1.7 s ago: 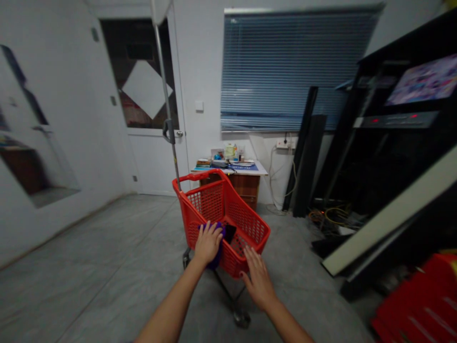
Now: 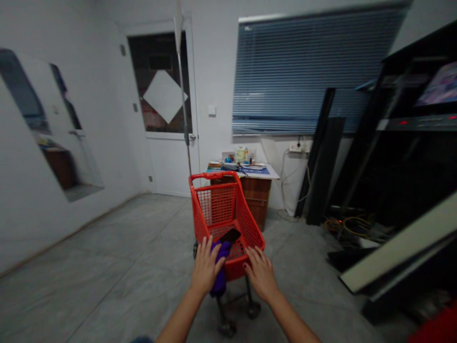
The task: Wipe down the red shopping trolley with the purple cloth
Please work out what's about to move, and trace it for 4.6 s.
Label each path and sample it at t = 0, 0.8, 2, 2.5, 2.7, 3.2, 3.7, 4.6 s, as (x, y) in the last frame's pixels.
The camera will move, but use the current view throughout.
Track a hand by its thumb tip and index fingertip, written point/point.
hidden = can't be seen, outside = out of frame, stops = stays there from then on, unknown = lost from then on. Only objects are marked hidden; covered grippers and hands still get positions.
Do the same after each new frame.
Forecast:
red shopping trolley: (225, 227) (226, 227) (227, 227) (227, 227) (226, 228) (227, 228) (231, 228) (236, 230)
purple cloth: (219, 267) (217, 270) (211, 272) (221, 273) (208, 279) (211, 274) (217, 278) (203, 269)
left hand: (222, 257)/(221, 244) (218, 256)/(219, 246) (213, 256)/(215, 246) (219, 255)/(221, 246) (207, 253)/(210, 244) (210, 254)/(210, 246) (218, 260)/(218, 250) (209, 251)/(210, 244)
right hand: (243, 262)/(244, 248) (237, 266)/(239, 248) (236, 268)/(240, 249) (237, 268)/(240, 250) (229, 275)/(233, 254) (232, 264)/(233, 249) (225, 277)/(229, 253) (233, 264)/(235, 245)

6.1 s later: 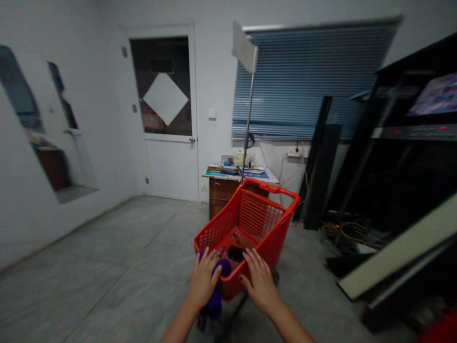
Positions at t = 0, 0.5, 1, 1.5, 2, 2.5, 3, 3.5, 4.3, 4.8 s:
red shopping trolley: (244, 236) (250, 237) (249, 235) (252, 236) (254, 237) (257, 239) (257, 238) (256, 238) stops
purple cloth: (214, 286) (218, 290) (214, 271) (215, 271) (212, 273) (229, 265) (233, 258) (232, 258) (246, 261) (259, 256)
left hand: (218, 266)/(221, 257) (218, 266)/(221, 261) (232, 257)/(226, 249) (215, 257)/(215, 249) (217, 252)/(218, 245) (235, 248)/(235, 241) (244, 246)/(243, 239) (242, 244)/(242, 238) (248, 244)/(250, 237) (263, 245)/(264, 234)
right hand: (239, 274)/(243, 252) (234, 270)/(239, 249) (242, 258)/(250, 241) (238, 261)/(243, 242) (257, 249)/(261, 236) (256, 252)/(261, 237) (255, 251)/(260, 235) (264, 249)/(270, 234) (273, 251)/(280, 234) (278, 251)/(286, 235)

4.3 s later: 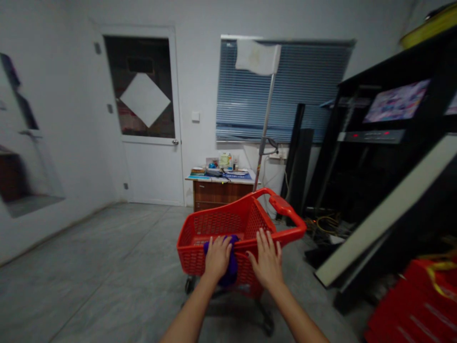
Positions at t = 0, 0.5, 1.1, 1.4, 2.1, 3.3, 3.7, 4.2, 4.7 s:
red shopping trolley: (237, 242) (237, 241) (233, 240) (234, 241) (235, 237) (233, 233) (235, 228) (238, 224) (243, 225)
purple cloth: (226, 261) (238, 255) (230, 253) (234, 257) (225, 252) (226, 250) (230, 252) (222, 241) (216, 245)
left hand: (229, 245)/(230, 237) (242, 244)/(243, 234) (237, 242)/(238, 234) (234, 240)/(236, 233) (229, 237)/(231, 231) (228, 231)/(230, 225) (234, 232)/(238, 225) (237, 231)/(241, 225) (240, 232)/(241, 223)
right hand: (250, 248)/(257, 232) (255, 248)/(263, 232) (259, 246)/(270, 231) (269, 248)/(281, 230) (270, 248)/(291, 232) (260, 251)/(273, 229) (250, 252)/(260, 229) (249, 243)/(262, 223) (255, 234)/(271, 219)

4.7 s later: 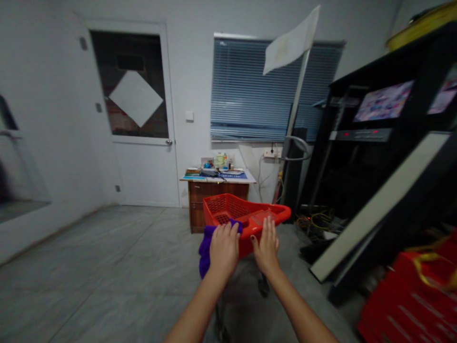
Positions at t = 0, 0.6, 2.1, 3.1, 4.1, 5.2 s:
red shopping trolley: (239, 225) (245, 229) (240, 238) (229, 240) (232, 244) (233, 244)
purple cloth: (213, 247) (215, 244) (225, 241) (236, 235) (226, 231) (215, 248)
left hand: (237, 232)/(237, 223) (241, 235)/(234, 221) (233, 224)/(233, 214) (247, 232)/(247, 220) (237, 231)/(238, 220) (221, 236)/(224, 226)
right hand: (252, 234)/(267, 218) (260, 234)/(273, 218) (254, 240)/(259, 223) (255, 242)/(259, 224) (257, 244)/(261, 225) (233, 271)/(243, 240)

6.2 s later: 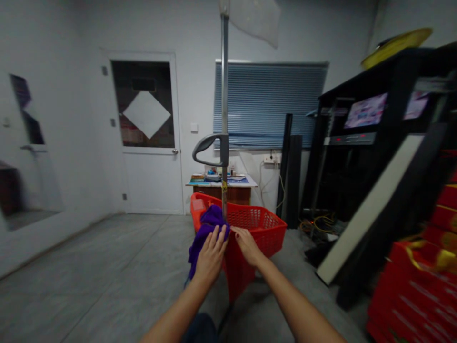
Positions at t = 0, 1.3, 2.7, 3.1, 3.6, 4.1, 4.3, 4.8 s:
red shopping trolley: (237, 238) (229, 251) (226, 247) (223, 244) stops
purple cloth: (206, 238) (202, 253) (207, 253) (201, 251) (218, 262) (226, 266) (206, 253) (214, 262)
left hand: (218, 248)/(229, 236) (213, 238)/(213, 228) (219, 243)/(218, 235) (212, 238)/(212, 232) (225, 247)/(227, 240) (232, 251)/(233, 243) (217, 244)/(219, 236) (222, 249)/(224, 240)
right hand: (235, 233)/(230, 227) (241, 254)/(242, 240) (237, 265)/(244, 248) (241, 269)/(247, 250) (239, 269)/(244, 250) (239, 272)/(245, 251) (244, 277)/(250, 255) (245, 284)/(251, 260)

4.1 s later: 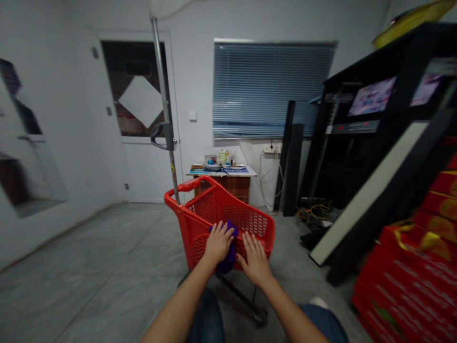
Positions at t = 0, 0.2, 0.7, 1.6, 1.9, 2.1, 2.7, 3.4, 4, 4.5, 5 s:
red shopping trolley: (221, 230) (221, 229) (221, 228) (219, 227) (218, 227) (218, 226) (212, 226) (210, 228) (212, 231) (215, 229) (216, 226)
purple cloth: (226, 248) (207, 236) (214, 245) (217, 252) (210, 253) (208, 250) (195, 251) (191, 265) (181, 262) (195, 273) (203, 270)
left hand: (231, 235)/(233, 228) (218, 229)/(219, 221) (222, 233)/(224, 225) (226, 245)/(229, 239) (217, 238)/(220, 233) (217, 242)/(220, 237) (204, 243)/(208, 239) (197, 255)/(203, 248) (186, 245)/(191, 238) (195, 262)/(198, 247) (203, 256)/(205, 245)
right hand: (238, 253)/(244, 235) (243, 257)/(249, 238) (243, 263)/(249, 243) (233, 266)/(238, 246) (238, 261)/(239, 244) (231, 265)/(234, 246) (227, 258)/(230, 242) (221, 266)/(221, 246) (215, 275)/(218, 255) (222, 267)/(224, 247) (218, 266)/(223, 248)

